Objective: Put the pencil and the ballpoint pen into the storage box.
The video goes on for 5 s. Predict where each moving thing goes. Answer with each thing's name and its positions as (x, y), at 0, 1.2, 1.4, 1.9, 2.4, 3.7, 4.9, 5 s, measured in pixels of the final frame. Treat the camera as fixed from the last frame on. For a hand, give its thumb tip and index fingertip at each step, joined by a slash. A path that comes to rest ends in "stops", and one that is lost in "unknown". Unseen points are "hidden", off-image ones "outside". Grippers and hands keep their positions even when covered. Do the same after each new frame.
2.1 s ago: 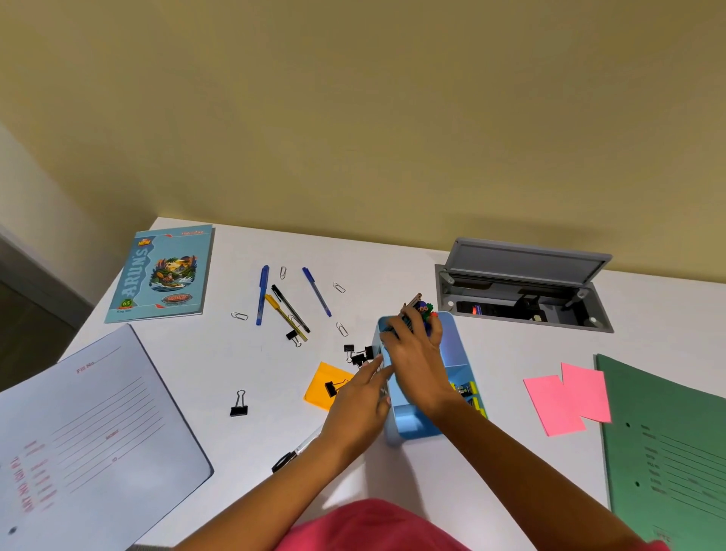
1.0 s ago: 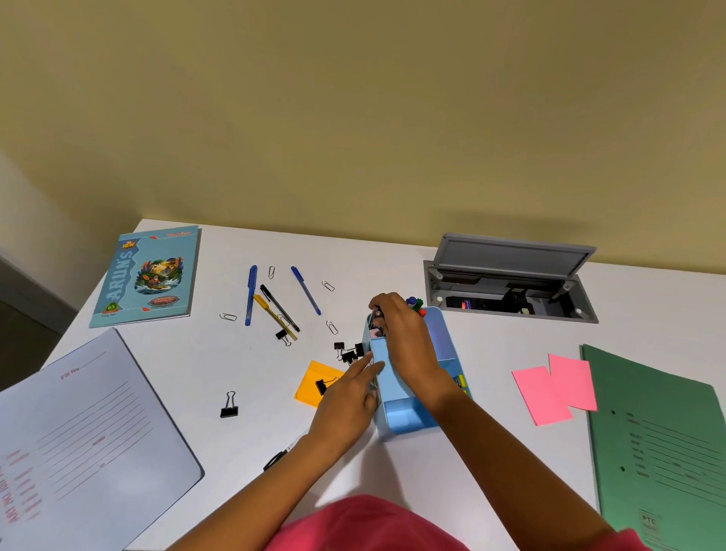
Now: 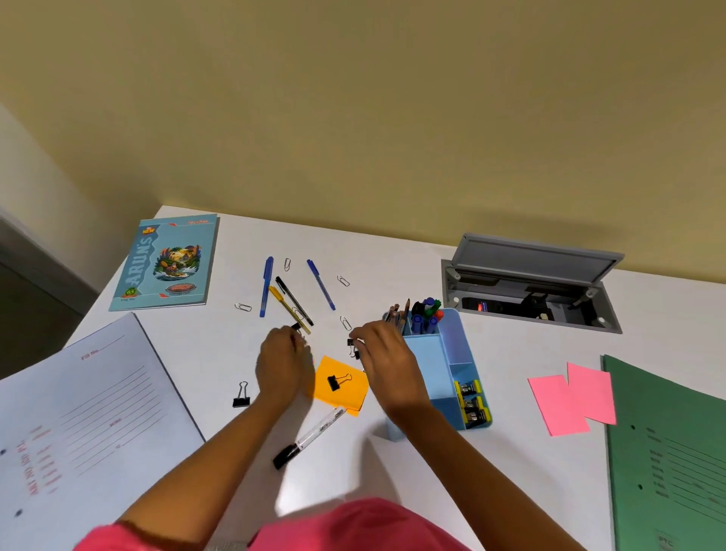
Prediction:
solid blue ballpoint pen: (265, 286) (346, 307) (352, 306) (476, 302) (471, 344) hidden hidden hidden
black ballpoint pen: (294, 301) (294, 301) (294, 301) (294, 301) (294, 301) (307, 306) (488, 325) (480, 333)
yellow ballpoint pen: (289, 309) (289, 309) (289, 309) (289, 309) (289, 309) (299, 309) (357, 349) (358, 354)
left hand: (298, 339)/(298, 342) (301, 319)/(306, 321) (296, 333)/(304, 330) (327, 351)/(333, 351) (308, 357)/(310, 364) (298, 326)/(287, 329) (343, 365)/(346, 370) (345, 368)/(348, 373)
right hand: (363, 342)/(352, 333) (364, 320)/(373, 306) (365, 310)/(379, 300) (482, 302)/(471, 300) (475, 332)/(476, 339) (434, 337)/(441, 324) (500, 318)/(496, 320) (489, 320)/(488, 324)

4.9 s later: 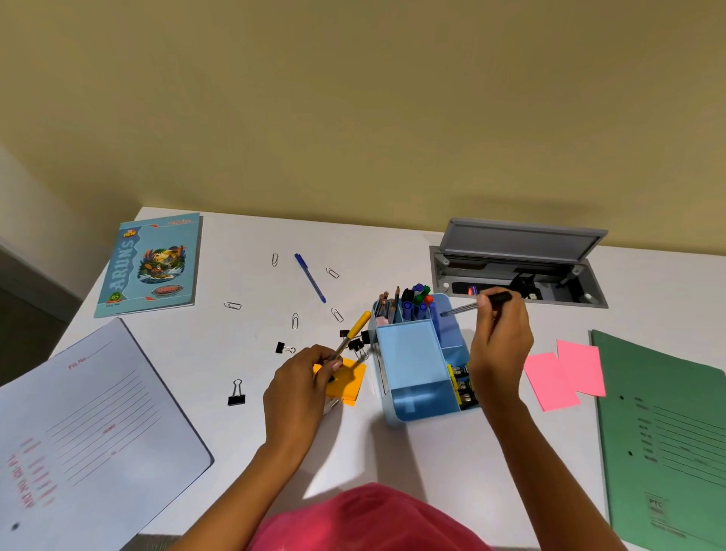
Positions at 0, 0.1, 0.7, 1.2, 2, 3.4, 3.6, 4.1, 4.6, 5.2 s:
black ballpoint pen: (474, 306) (468, 314) (446, 300) (446, 300) (446, 300) (446, 300) (446, 300) (446, 300) (446, 300) hidden
yellow ballpoint pen: (347, 339) (349, 344) (363, 343) (408, 337) (447, 321) (455, 296) (455, 296) (455, 296) hidden hidden
blue-capped translucent ballpoint pen: (311, 278) (311, 278) (311, 278) (311, 278) (311, 278) (353, 279) (398, 312) (480, 299) (451, 309) hidden
left hand: (335, 356)/(338, 361) (337, 358)/(341, 364) (348, 359)/(352, 363) (386, 361)/(386, 361) (344, 336)/(347, 341) (332, 317)/(334, 313) (359, 346)/(360, 342) (349, 363)/(347, 364) (341, 367)/(339, 371) (342, 370)/(340, 375)
right hand: (487, 299)/(483, 301) (477, 302)/(476, 306) (456, 312)/(460, 299) (425, 328)/(420, 332) (457, 312)/(455, 309) (433, 309)/(437, 300) (410, 311)/(406, 306) (502, 290)/(484, 295) (444, 305)/(449, 303) (428, 316)/(433, 286)

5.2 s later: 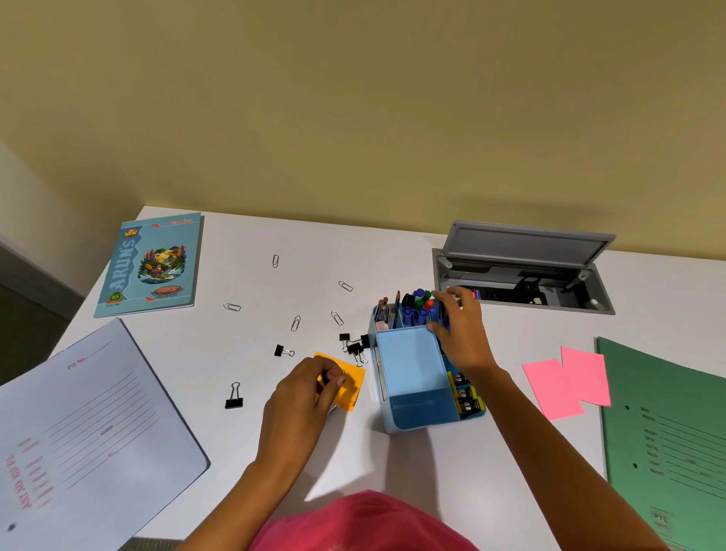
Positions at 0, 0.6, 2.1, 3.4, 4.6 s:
left hand: (340, 377)/(337, 382) (339, 378)/(337, 383) (337, 381)/(334, 388) (337, 382)/(336, 391) (347, 388)/(348, 399)
right hand: (429, 321)/(435, 291) (444, 318)/(443, 306) (443, 322)/(448, 323) (455, 340)/(452, 336) (474, 340)/(474, 330)

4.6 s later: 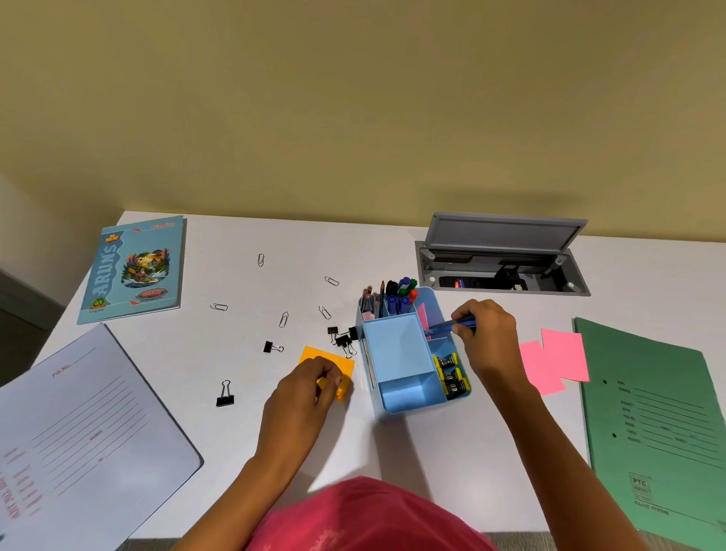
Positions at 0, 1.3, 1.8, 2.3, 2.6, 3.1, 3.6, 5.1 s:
solid blue ballpoint pen: (449, 326) (443, 332) (445, 328) (449, 324) (474, 307) (436, 382) (421, 395) (421, 395)
black ballpoint pen: hidden (447, 324) (449, 326) (452, 328) (476, 325) (452, 412) (459, 386) (437, 394)
yellow ballpoint pen: hidden (421, 391) (429, 376) stops
left hand: (335, 375)/(337, 386) (384, 388)/(373, 378) (384, 392)/(373, 384) stops
right hand: (456, 323)/(456, 314) (431, 403)/(422, 393) (448, 331)/(453, 309) (468, 318)/(467, 309) (497, 308)/(499, 300) (455, 360)/(455, 365) (467, 355)/(472, 347) (502, 328)/(497, 317)

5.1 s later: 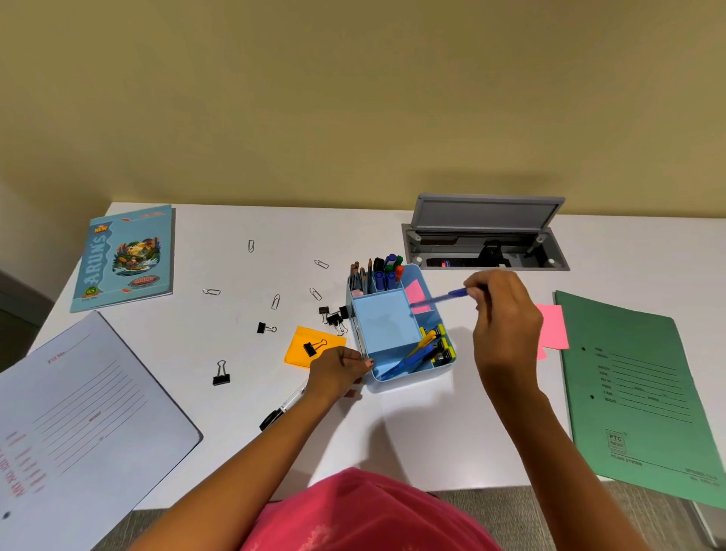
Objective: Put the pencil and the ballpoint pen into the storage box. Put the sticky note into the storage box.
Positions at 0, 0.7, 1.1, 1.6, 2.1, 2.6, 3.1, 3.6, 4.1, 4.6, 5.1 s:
blue-capped translucent ballpoint pen: (440, 299) (413, 355) (407, 360) stops
pink sticky note pad: (541, 351) (541, 351) (517, 331) (518, 335) (510, 326) (440, 273) (418, 283) (422, 278) stops
pink and orange sticky note pad: (551, 326) (551, 326) (551, 326) (551, 326) (551, 326) (551, 326) (551, 326) (551, 326) (508, 331) (495, 345) (446, 302)
right hand: (480, 291)/(475, 281) (449, 330)/(442, 332) (511, 342)/(537, 334) (498, 362)/(538, 357) (514, 346)/(526, 343) (447, 279)/(452, 268) (418, 290)/(423, 265) (482, 302)/(492, 288) (498, 362)/(500, 357) (491, 363)/(517, 356) (491, 273)/(485, 268)

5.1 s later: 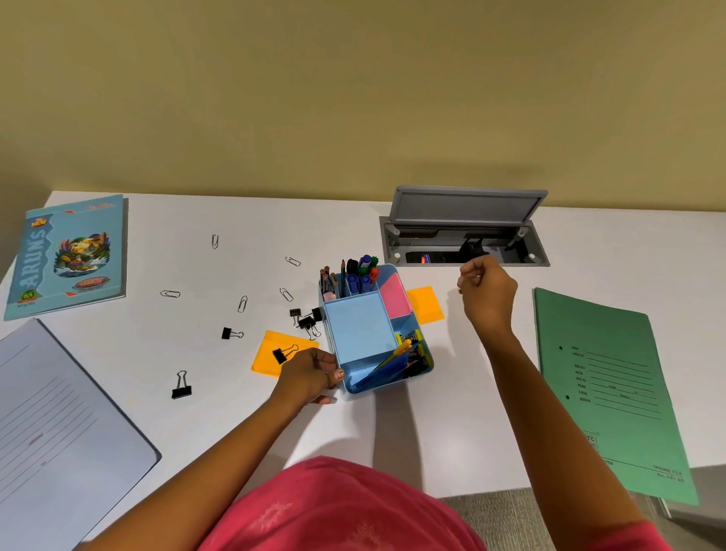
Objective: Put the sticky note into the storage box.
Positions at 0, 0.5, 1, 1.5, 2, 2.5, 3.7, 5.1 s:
pink and orange sticky note pad: (424, 306) (422, 302) (426, 292) (413, 278) (392, 295) (390, 294) (390, 294) hidden
orange sticky note pad: (284, 353) (284, 353) (284, 353) (284, 353) (284, 353) (289, 355) (328, 309) (386, 301)
white marker with black cap: (253, 421) (253, 421) (253, 421) (253, 421) (253, 421) (253, 421) (253, 421) (339, 324)
left hand: (338, 375)/(337, 363) (340, 373)/(335, 360) (341, 372)/(336, 359) (340, 375)/(335, 359) (339, 372)/(329, 359) (273, 360)/(249, 358) (294, 327)/(294, 328) (325, 339)/(327, 330)
right hand: (472, 276)/(465, 270) (416, 312)/(443, 302) (436, 302)/(448, 301) (429, 284)/(429, 292) (396, 296)/(415, 283) (396, 303)/(410, 294) (348, 307)/(354, 323) (333, 324)/(341, 306)

